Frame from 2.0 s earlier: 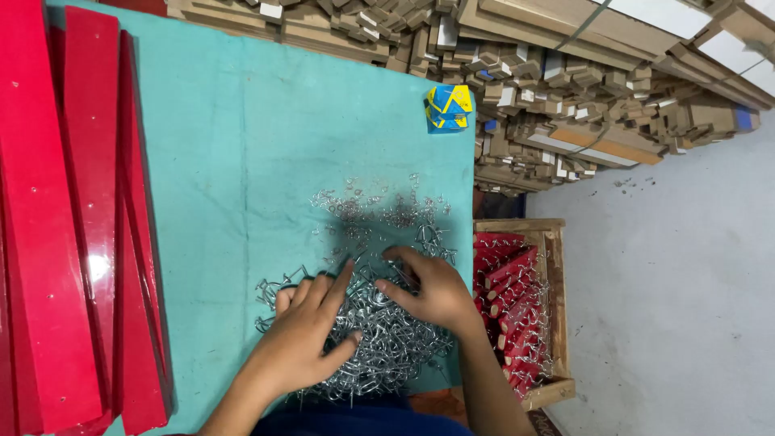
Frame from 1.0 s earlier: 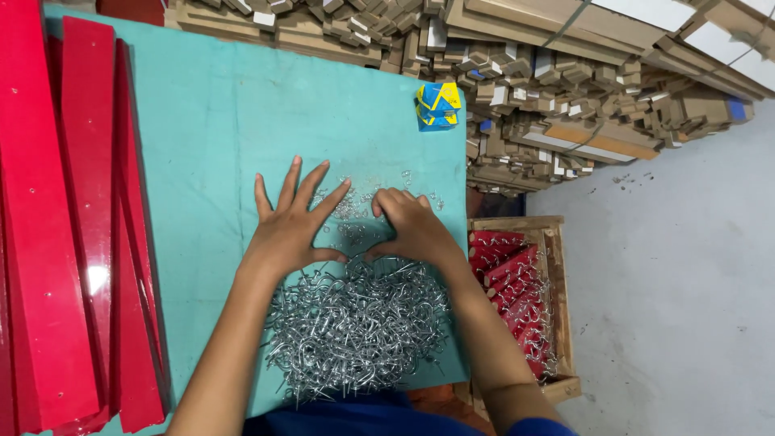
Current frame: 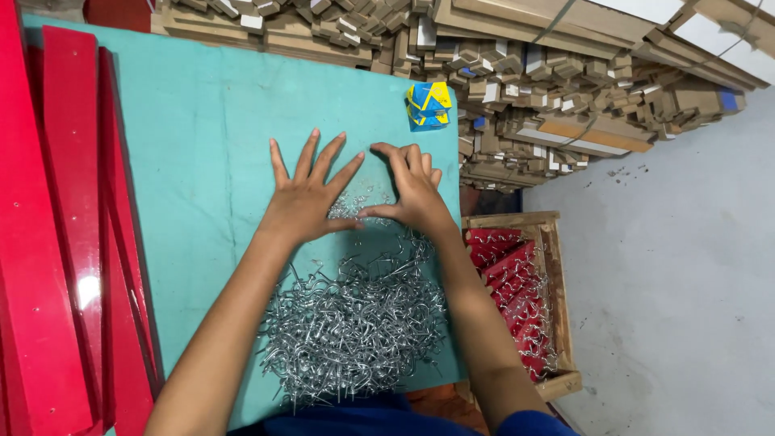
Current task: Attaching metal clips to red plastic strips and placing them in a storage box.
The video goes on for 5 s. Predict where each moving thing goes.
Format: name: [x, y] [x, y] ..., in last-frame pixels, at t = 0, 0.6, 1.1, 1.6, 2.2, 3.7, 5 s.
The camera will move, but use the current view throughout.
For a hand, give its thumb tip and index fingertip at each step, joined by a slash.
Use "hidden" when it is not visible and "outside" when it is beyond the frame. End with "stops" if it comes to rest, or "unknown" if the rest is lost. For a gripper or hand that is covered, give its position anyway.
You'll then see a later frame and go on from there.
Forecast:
pile of small screw eyes: [355, 208] [343, 208] [339, 207] [337, 206] [339, 202] [375, 204] [384, 202]
left hand: [358, 228]/[363, 156] [325, 235]/[330, 145] [312, 279]/[324, 170] [339, 225]/[334, 146] [314, 224]/[309, 145] [351, 233]/[335, 168] [383, 205]/[383, 147]
right hand: [360, 216]/[373, 147] [343, 233]/[360, 153] [336, 279]/[330, 187] [356, 204]/[365, 153] [346, 202]/[362, 148] [400, 270]/[400, 251] [406, 213]/[409, 187]

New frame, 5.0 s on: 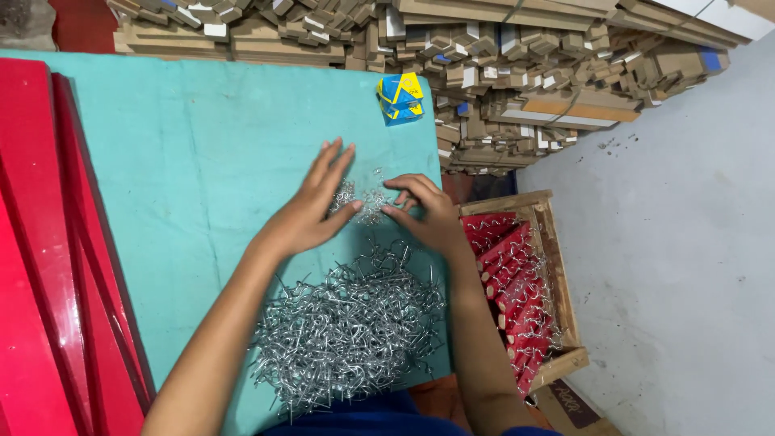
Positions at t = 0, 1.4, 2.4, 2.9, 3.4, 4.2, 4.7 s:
pile of small screw eyes: [362, 201] [347, 211] [357, 207] [364, 197] stops
left hand: [359, 205]/[353, 146] [320, 233]/[305, 150] [310, 139]/[307, 91] [328, 87]/[322, 70] [316, 69]/[320, 71] [282, 435]/[345, 327] [308, 409]/[345, 311]
right hand: [386, 209]/[386, 183] [343, 209]/[322, 186] [355, 200]/[340, 185] [387, 193]/[373, 170] [436, 241]/[428, 224] [410, 328]/[408, 280] [410, 305]/[385, 274]

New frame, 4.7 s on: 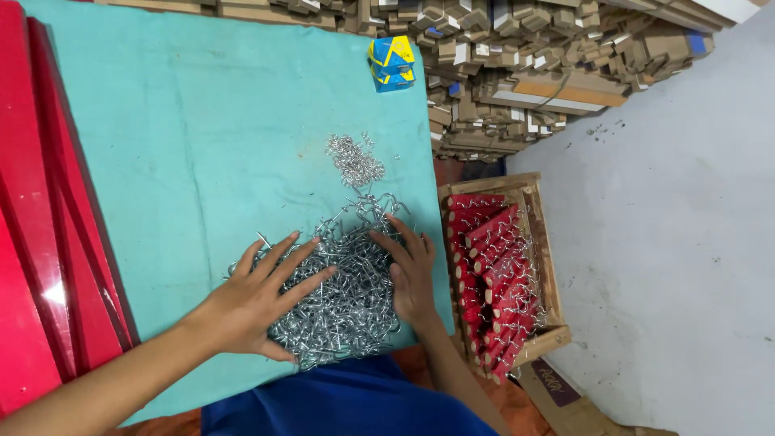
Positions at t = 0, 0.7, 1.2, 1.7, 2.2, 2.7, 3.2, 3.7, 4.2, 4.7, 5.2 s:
pile of metal hooks: [339, 293] [344, 280] [342, 277] [343, 271] [335, 276] stops
stack of red strips: [42, 218] [42, 218] [42, 218] [42, 218] [42, 218] [42, 218] [40, 227] outside outside outside outside
long red strip: hidden hidden hidden hidden hidden hidden hidden hidden outside outside [111, 217]
left hand: [294, 370]/[331, 268] [304, 378]/[309, 269] [319, 365]/[293, 270] [322, 359]/[299, 267] [262, 338]/[242, 300] outside outside outside outside outside outside
right hand: [396, 263]/[372, 235] [386, 348]/[408, 278] [358, 349]/[381, 301] [362, 350]/[382, 291] [359, 296]/[367, 261] [82, 329]/[83, 283] [38, 268]/[61, 213] outside/[5, 223] outside outside [112, 236]/[133, 190]

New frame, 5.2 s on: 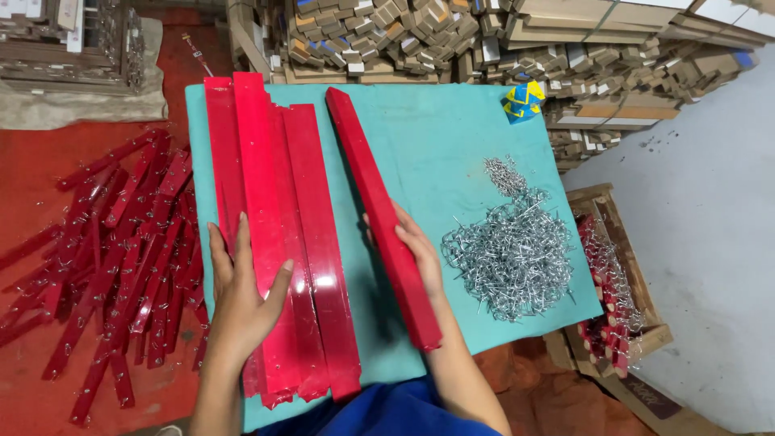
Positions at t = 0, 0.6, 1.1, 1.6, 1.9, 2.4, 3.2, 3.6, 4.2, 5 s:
long red strip: [383, 218] [398, 213] [390, 221] [388, 215] [390, 213] [391, 204] [394, 207] [393, 206] [411, 210] [413, 211]
left hand: [290, 266]/[241, 215] [367, 307]/[344, 249] [444, 339]/[408, 280] [413, 337]/[399, 285] [417, 336]/[397, 286] [413, 303]/[394, 268] [416, 303]/[397, 270] [417, 305]/[401, 272] [435, 311]/[420, 273] [441, 315]/[426, 271]
right hand: [395, 228]/[387, 200] [400, 243]/[399, 219] [401, 242]/[388, 236] [392, 264]/[393, 246] [431, 272]/[422, 254] [516, 168]/[514, 156] [511, 156]/[512, 157] [463, 133]/[457, 137] [412, 135]/[404, 134] [407, 119]/[404, 120]

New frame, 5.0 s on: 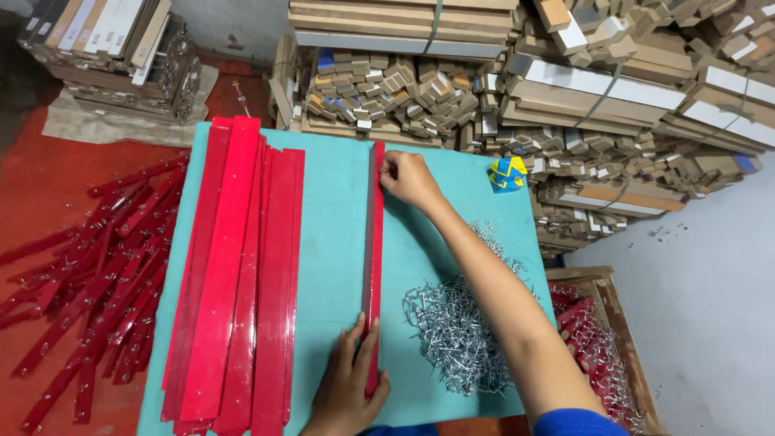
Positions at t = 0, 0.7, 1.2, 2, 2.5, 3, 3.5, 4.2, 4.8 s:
left hand: [386, 372]/[376, 322] [384, 372]/[376, 322] [387, 371]/[376, 321] [381, 339]/[378, 303] stops

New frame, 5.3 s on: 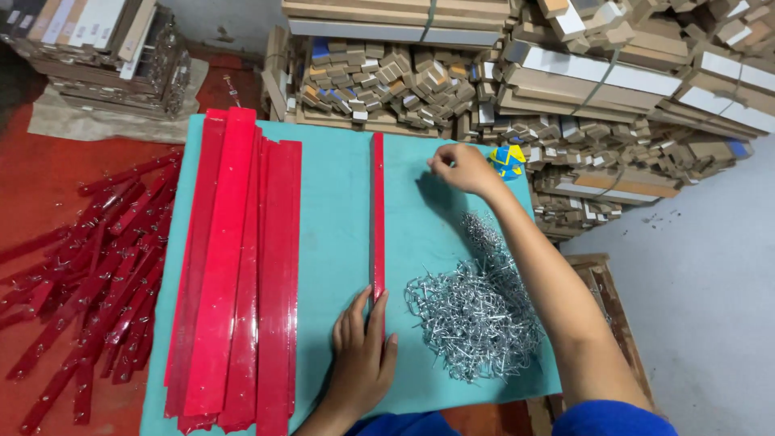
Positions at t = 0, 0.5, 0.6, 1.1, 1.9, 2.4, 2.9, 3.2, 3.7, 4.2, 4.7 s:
long red strip: [379, 242] [382, 230] stops
left hand: [393, 336]/[387, 295] [383, 349]/[387, 297] [385, 338]/[387, 288] [401, 332]/[375, 280] [398, 339]/[374, 288] [391, 339]/[373, 288] stops
right hand: [429, 162]/[438, 175] [485, 231]/[487, 234] [483, 229]/[483, 231] [490, 227]/[495, 225] [403, 291]/[395, 292] [387, 297]/[388, 296] [384, 302]/[381, 293] [378, 293]/[393, 308] [380, 295]/[386, 296] stops

